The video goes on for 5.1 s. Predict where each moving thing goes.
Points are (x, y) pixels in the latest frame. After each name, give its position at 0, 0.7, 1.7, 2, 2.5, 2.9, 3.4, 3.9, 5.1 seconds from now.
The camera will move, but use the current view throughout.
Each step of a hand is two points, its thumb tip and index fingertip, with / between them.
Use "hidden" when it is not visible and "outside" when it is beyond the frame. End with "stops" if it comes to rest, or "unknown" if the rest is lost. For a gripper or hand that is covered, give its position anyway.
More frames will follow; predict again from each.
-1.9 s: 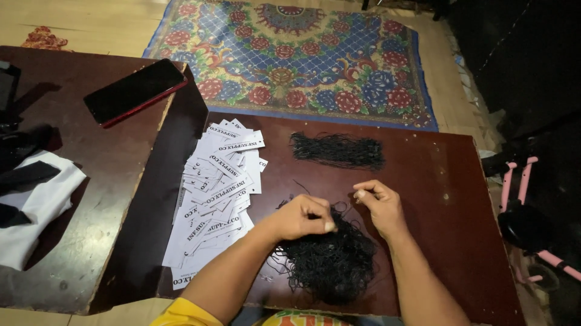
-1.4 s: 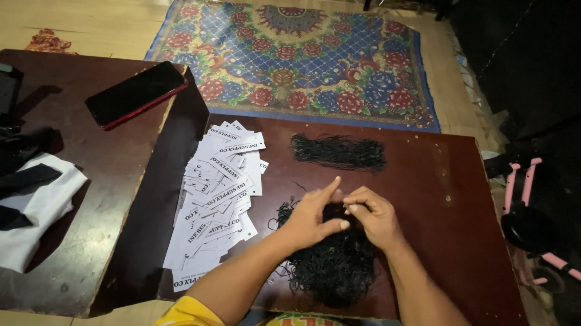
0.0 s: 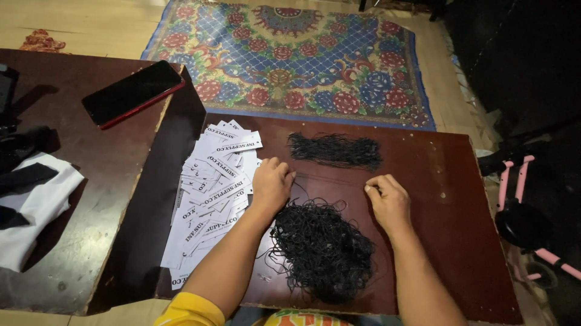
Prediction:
thin black string: (330, 180) (331, 181) (331, 177) (332, 176) (329, 178) (332, 174) (333, 173) (335, 167) hidden
left hand: (293, 175)/(285, 176) (292, 178)/(285, 177) (289, 184)/(292, 173) (290, 183)/(292, 172) (291, 185)/(290, 172) (292, 183)/(291, 171) (292, 182)/(291, 169) (308, 180)/(294, 162) (325, 225)/(317, 212)
right hand: (368, 187)/(368, 184) (371, 188)/(372, 183) (384, 193)/(372, 191) (380, 187)/(372, 177) (371, 190)/(364, 188) (379, 188)/(374, 186) (377, 187)/(375, 178) (366, 186)/(375, 173) (342, 207)/(340, 201)

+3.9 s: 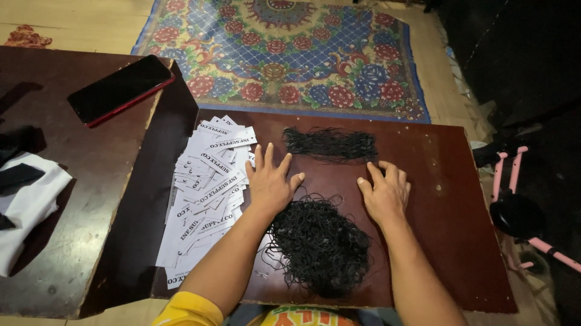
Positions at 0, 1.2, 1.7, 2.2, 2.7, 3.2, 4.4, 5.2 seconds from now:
left hand: (303, 175)/(288, 157) (320, 220)/(312, 208) (303, 202)/(302, 195) (297, 197)/(293, 194) (301, 203)/(298, 197) (297, 213)/(294, 207) (319, 205)/(320, 203) (320, 203)/(318, 196)
right hand: (361, 180)/(370, 167) (337, 202)/(335, 196) (339, 199)/(335, 194) (340, 197)/(335, 193) (339, 197)/(335, 193) (339, 198)/(335, 193) (331, 202)/(327, 196) (327, 203)/(325, 200)

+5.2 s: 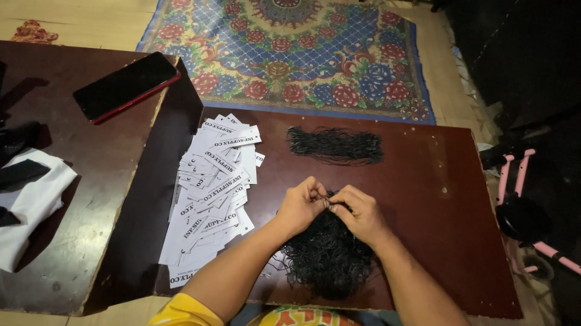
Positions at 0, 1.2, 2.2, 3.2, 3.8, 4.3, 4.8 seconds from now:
thin black string: (327, 199) (345, 190) (349, 190) (346, 189) (344, 189) (339, 193) (332, 176)
left hand: (325, 204)/(323, 197) (330, 206)/(329, 207) (321, 213)/(328, 209) (313, 202)/(316, 198) (311, 195)/(316, 187) (328, 201)/(328, 197) (292, 172)/(285, 173)
right hand: (332, 204)/(330, 201) (367, 181)/(366, 178) (389, 176)/(383, 173) (392, 175)/(386, 168) (383, 177)/(380, 170) (357, 186)/(356, 184) (374, 179)/(374, 176)

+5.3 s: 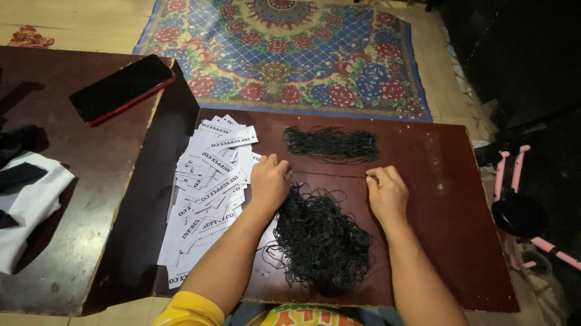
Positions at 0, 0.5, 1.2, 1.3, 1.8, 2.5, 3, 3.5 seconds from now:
thin black string: (329, 175) (328, 175) (330, 175) (330, 175) (331, 166) (332, 161) hidden hidden
left hand: (289, 174)/(284, 173) (277, 173)/(277, 174) (285, 176)/(290, 170) (285, 177)/(290, 171) (290, 177)/(290, 162) (299, 177)/(292, 157) (303, 181)/(297, 175) (302, 182)/(295, 182)
right hand: (370, 179)/(368, 175) (384, 184)/(373, 178) (379, 183)/(370, 177) (379, 183)/(371, 178) (375, 180)/(373, 174) (365, 180)/(373, 166) (366, 179)/(372, 163) (342, 187)/(337, 179)

